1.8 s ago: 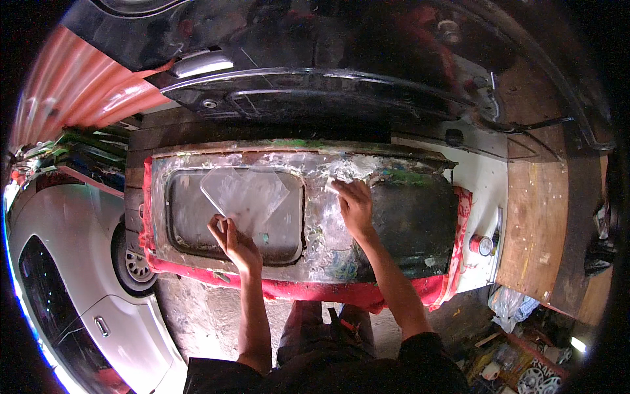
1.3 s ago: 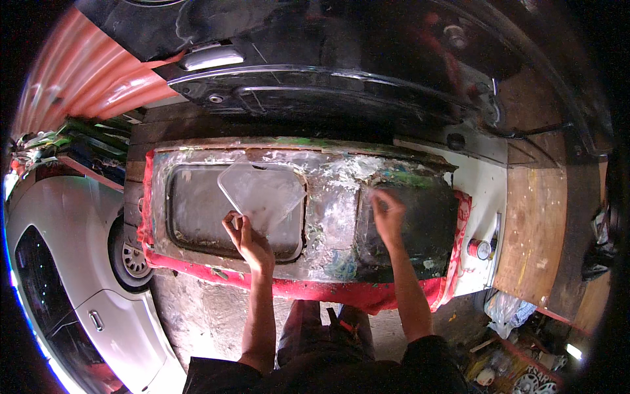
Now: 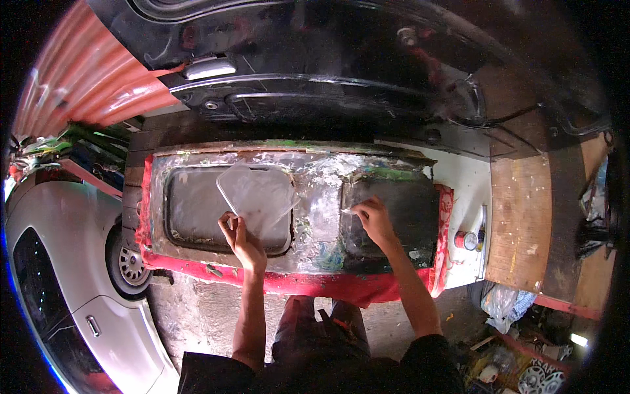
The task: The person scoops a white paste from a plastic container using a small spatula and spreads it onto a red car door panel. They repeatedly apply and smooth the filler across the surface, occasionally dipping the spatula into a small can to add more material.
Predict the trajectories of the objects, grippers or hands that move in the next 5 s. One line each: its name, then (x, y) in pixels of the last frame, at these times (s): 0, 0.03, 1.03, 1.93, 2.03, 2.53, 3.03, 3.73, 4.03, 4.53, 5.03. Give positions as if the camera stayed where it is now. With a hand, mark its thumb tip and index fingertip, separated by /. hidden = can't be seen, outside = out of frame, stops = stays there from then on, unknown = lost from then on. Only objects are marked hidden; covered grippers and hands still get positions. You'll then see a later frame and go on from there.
clear plastic mixing sheet: (256, 197) (258, 196) (379, 227) (395, 234) stops
small flat spatula: (348, 211) (351, 208) (431, 232) (451, 236) (460, 237) (483, 232) (483, 232) (486, 227) (479, 228) (481, 232) (496, 271)
small red filler can: (465, 239) (465, 239) (465, 239) (465, 239) (465, 239) (465, 239) (460, 237) (454, 238) (455, 239) (457, 239) (478, 273)
round metal can lid: (471, 240) (471, 240) (471, 240) (471, 240) (471, 240) (471, 240) (468, 236) (475, 224) stops
left hand: (241, 220)/(232, 215) (242, 219)/(234, 214) (359, 248)/(353, 247) (402, 259)/(394, 250) (423, 256)/(420, 247) (466, 250)/(467, 230) (465, 244)/(468, 233) (468, 224)/(466, 220) (466, 229)/(463, 218) (461, 245)/(454, 231) (480, 273)/(477, 268)
right hand: (357, 211)/(355, 209) (360, 210)/(358, 208) (435, 234)/(435, 228) (454, 237)/(454, 231) (463, 238)/(463, 232) (486, 234)/(485, 230) (486, 232)/(485, 228) (489, 229)/(488, 224) (483, 228)/(482, 224) (483, 233)/(483, 230) (500, 271)/(502, 265)

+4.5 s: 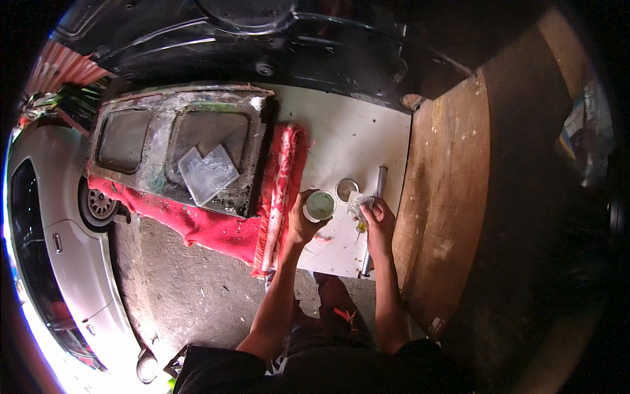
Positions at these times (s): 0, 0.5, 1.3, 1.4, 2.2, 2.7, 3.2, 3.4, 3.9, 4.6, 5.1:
small flat spatula: (358, 203) (250, 233) hidden hidden hidden hidden (143, 237) (133, 231) (159, 223) (191, 213) (199, 220)
small red filler can: (319, 206) (244, 234) (163, 235) (160, 234) (156, 237) (155, 240) (144, 239) (142, 240) (143, 234) (159, 226) (165, 224)
left hand: (330, 218)/(314, 192) (269, 240)/(225, 215) (180, 229)/(145, 217) (177, 228)/(142, 216) (174, 231)/(139, 219) (173, 231)/(138, 221) (170, 234)/(128, 220) (170, 231)/(126, 219) (166, 224)/(132, 218) (175, 225)/(159, 214) (186, 225)/(175, 217)
right hand: (362, 206)/(364, 201) (264, 240)/(265, 227) (164, 233)/(158, 221) (161, 233)/(154, 222) (159, 240)/(153, 230) (159, 243)/(152, 235) (149, 249)/(140, 241) (144, 242)/(136, 232) (157, 232)/(157, 219) (181, 216)/(182, 208) (187, 219)/(182, 213)

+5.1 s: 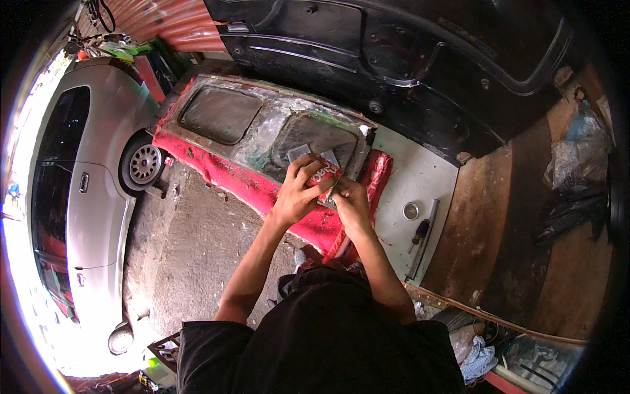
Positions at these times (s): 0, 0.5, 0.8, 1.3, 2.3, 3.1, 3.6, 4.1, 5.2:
clear plastic mixing sheet: (314, 156) (314, 156) (314, 156) (314, 156) (314, 156) (314, 156) (314, 156) (304, 163) (249, 144)
small flat spatula: (338, 191) (334, 197) (331, 201) (349, 196) (408, 220) (373, 192) (345, 176) (337, 177) (284, 167)
small red filler can: (324, 181) (324, 187) (318, 190) (323, 195) (383, 225) (387, 221) stops
left hand: (320, 193)/(334, 179) (325, 197)/(335, 184) (321, 198)/(329, 185) (332, 204)/(312, 179) (390, 236)/(380, 213) (307, 211)/(303, 205) (302, 181)/(287, 180) (299, 177)/(299, 172) (256, 169)/(243, 144)
right hand: (326, 188)/(323, 182) (332, 192)/(333, 191) (332, 194)/(332, 194) (355, 203)/(350, 197) (411, 226)/(409, 225) (379, 199)/(376, 195) (349, 182)/(349, 182) (340, 184)/(341, 183) (301, 182)/(287, 171)

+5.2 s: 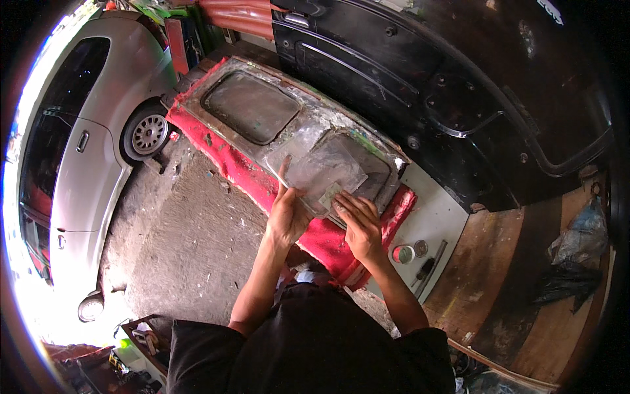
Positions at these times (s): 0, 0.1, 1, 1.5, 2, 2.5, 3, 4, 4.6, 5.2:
clear plastic mixing sheet: (317, 172) (307, 172) (289, 146) (300, 143) (301, 143) (296, 137) (288, 137) (291, 137) (286, 130) (285, 129)
small flat spatula: (333, 196) (326, 197) (341, 153) (333, 162) (347, 175) (352, 151) (344, 169) (332, 158) (360, 153) (358, 161)
left hand: (303, 192)/(290, 157) (294, 188)/(283, 160) (281, 166)/(270, 135) (284, 161)/(281, 128) (278, 158)/(278, 130) (284, 154)/(277, 122) (271, 155)/(265, 123) (271, 150)/(272, 123) (272, 153)/(264, 115) (271, 157)/(267, 111)
right hand: (346, 215)/(336, 202) (343, 214)/(332, 202) (347, 162)/(351, 158) (342, 177)/(340, 172) (357, 189)/(355, 185) (358, 160)/(358, 161) (356, 169)/(359, 174) (342, 180)/(341, 176) (369, 154)/(373, 148) (366, 159)/(369, 154)

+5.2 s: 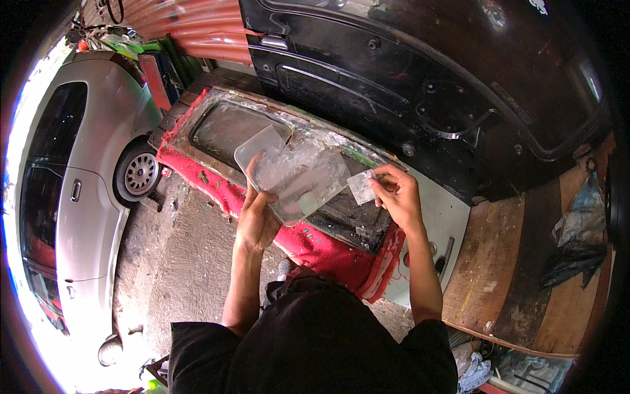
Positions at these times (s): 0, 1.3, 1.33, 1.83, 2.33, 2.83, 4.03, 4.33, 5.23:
clear plastic mixing sheet: (290, 175) (306, 182) (307, 183) (309, 183) (307, 181) (303, 176) (312, 184) (306, 180) (303, 180)
small flat spatula: (362, 186) (326, 225) (326, 225) (332, 198) (332, 210) (373, 187) (341, 215) (333, 219) (355, 195)
left hand: (277, 200)/(263, 152) (292, 198)/(280, 160) (293, 195)/(281, 160) (293, 189)/(287, 163) (280, 183)/(278, 161) (283, 183)/(274, 156) (300, 199)/(295, 166) (295, 194)/(286, 160) (285, 189)/(274, 160)
right hand: (369, 183)/(371, 177) (329, 217)/(331, 213) (327, 217)/(330, 213) (340, 202)/(343, 194) (341, 229)/(337, 222) (380, 186)/(382, 182) (341, 204)/(343, 197) (333, 209)/(335, 203) (362, 190)/(363, 183)

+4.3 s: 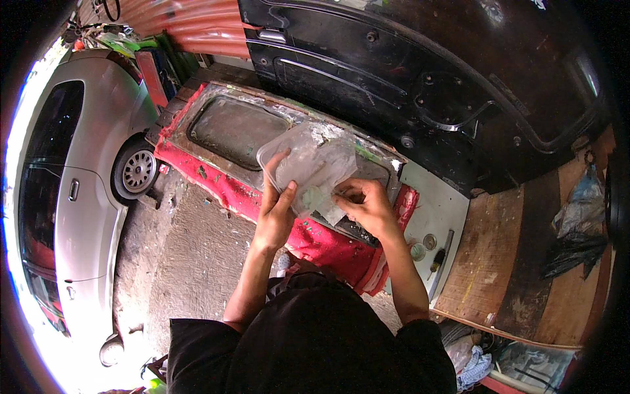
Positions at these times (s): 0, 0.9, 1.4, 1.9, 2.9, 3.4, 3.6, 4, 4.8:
clear plastic mixing sheet: (306, 169) (303, 171) (310, 175) (311, 176) (308, 172) (325, 180) (331, 185) (340, 188) (343, 185)
small flat spatula: (333, 210) (355, 184) (364, 175) (344, 191) (321, 194) (341, 187) (337, 184) (342, 184) (352, 176)
left hand: (295, 183)/(285, 150) (284, 179)/(273, 151) (285, 181)/(279, 152) (290, 181)/(284, 152) (297, 182)/(290, 157) (313, 184)/(316, 162) (311, 184)/(319, 163) (312, 180)/(324, 161) (311, 175)/(327, 160)
right hand: (333, 200)/(335, 194) (361, 180)/(363, 173) (369, 179)/(373, 169) (351, 194)/(354, 185) (328, 197)/(335, 191) (340, 190)/(347, 184) (347, 192)/(352, 186) (344, 190)/(348, 182) (359, 181)/(364, 173)

